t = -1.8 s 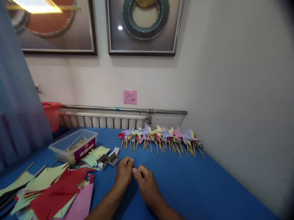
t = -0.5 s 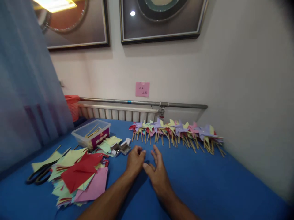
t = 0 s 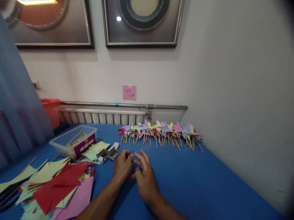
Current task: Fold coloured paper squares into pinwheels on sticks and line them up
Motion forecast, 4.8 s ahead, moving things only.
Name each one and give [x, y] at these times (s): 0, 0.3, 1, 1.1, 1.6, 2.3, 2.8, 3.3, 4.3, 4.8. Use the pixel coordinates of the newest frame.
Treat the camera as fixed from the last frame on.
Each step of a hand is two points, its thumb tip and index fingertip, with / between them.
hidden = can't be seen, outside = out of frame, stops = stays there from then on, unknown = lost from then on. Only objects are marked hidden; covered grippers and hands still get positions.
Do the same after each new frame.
red paper square (pinwheel): [71, 174] [71, 174] [71, 174] [72, 173] [74, 170] [129, 144] [133, 156] [140, 160] [138, 162] [141, 163]
left hand: [131, 154]/[131, 154] [130, 151]/[132, 152] [57, 185]/[64, 179] [57, 181]/[67, 174] [59, 175]/[69, 173] [126, 142]/[123, 147] [132, 150]/[130, 155] [137, 153]/[138, 156] [133, 153]/[132, 153] [135, 159]/[140, 159]
right hand: [135, 166]/[133, 154] [134, 164]/[137, 177] [119, 184]/[128, 196] [120, 183]/[128, 195] [120, 182]/[129, 194] [147, 153]/[143, 155] [136, 167]/[136, 148] [139, 158]/[137, 153] [139, 156]/[137, 157] [141, 154]/[138, 157]

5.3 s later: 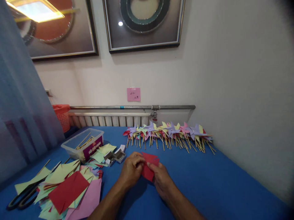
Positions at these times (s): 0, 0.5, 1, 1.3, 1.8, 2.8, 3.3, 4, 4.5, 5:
left hand: [143, 164]/[149, 164] [139, 167]/[145, 161] [139, 172]/[148, 168] [144, 170]/[147, 170] [143, 161]/[144, 165] [143, 159]/[141, 162] [144, 161]/[138, 165] [145, 164]/[140, 167] [146, 163]/[140, 166] [144, 161]/[138, 165]

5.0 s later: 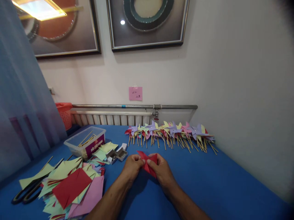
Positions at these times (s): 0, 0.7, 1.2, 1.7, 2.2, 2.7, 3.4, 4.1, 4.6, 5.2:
right hand: [147, 159]/[149, 157] [147, 160]/[145, 162] [147, 162]/[148, 164] [148, 163]/[149, 160] [146, 159]/[147, 154] [146, 160]/[146, 161] [146, 161]/[147, 160] [148, 160]/[149, 160] unknown

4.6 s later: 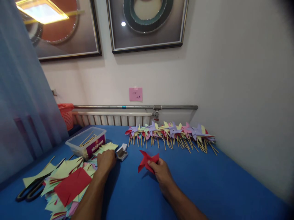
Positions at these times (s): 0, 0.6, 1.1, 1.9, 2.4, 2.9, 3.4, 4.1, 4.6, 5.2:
left hand: [113, 155]/[113, 157] [113, 156]/[114, 159] [113, 155]/[114, 158] [112, 156]/[113, 158] [113, 153]/[111, 156] [133, 163]/[130, 165] [126, 164]/[128, 165] [129, 165]/[130, 168] [126, 166]/[131, 167] [128, 167]/[130, 168]

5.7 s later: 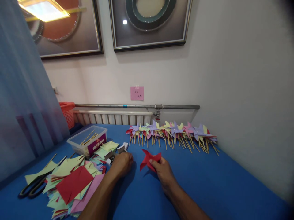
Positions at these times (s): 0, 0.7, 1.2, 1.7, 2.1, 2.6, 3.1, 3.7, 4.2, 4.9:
small metal pin: [133, 160] [147, 160] [146, 161] [146, 160] [147, 160] [147, 160] [147, 160] [146, 158] [148, 163] [147, 162]
left hand: [130, 161]/[132, 162] [146, 159]/[148, 162] [145, 158]/[145, 162] [145, 158]/[145, 162] [145, 158]/[145, 162] [145, 159]/[144, 160] [145, 158]/[145, 158] [147, 156]/[144, 159] [149, 162]/[147, 162] [147, 162]/[145, 162]
right hand: [149, 159]/[150, 158] [148, 158]/[149, 158] [147, 159]/[148, 159] [147, 159]/[147, 157] [147, 159]/[146, 157] [146, 158]/[146, 157] [146, 158]/[146, 158] [147, 158]/[147, 156] [145, 160]/[144, 157] [145, 160]/[145, 157]

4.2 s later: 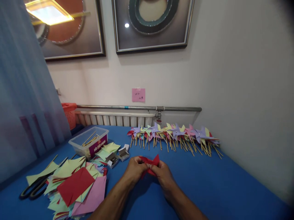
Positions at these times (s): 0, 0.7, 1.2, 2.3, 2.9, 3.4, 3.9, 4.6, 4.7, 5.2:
red paper square (pinwheel): [150, 165] [149, 165] [150, 165] [148, 166] [149, 164] [155, 160] stops
small metal pin: [149, 166] [149, 165] [149, 166] [148, 166] [149, 165] [155, 160] stops
wooden stick: hidden hidden hidden hidden [97, 125] [138, 151] [147, 163] [148, 163] stops
right hand: [147, 163]/[146, 159] [147, 163]/[147, 160] [148, 163]/[148, 160] [148, 165]/[148, 163] [148, 163]/[149, 161] [153, 158]/[155, 158] stops

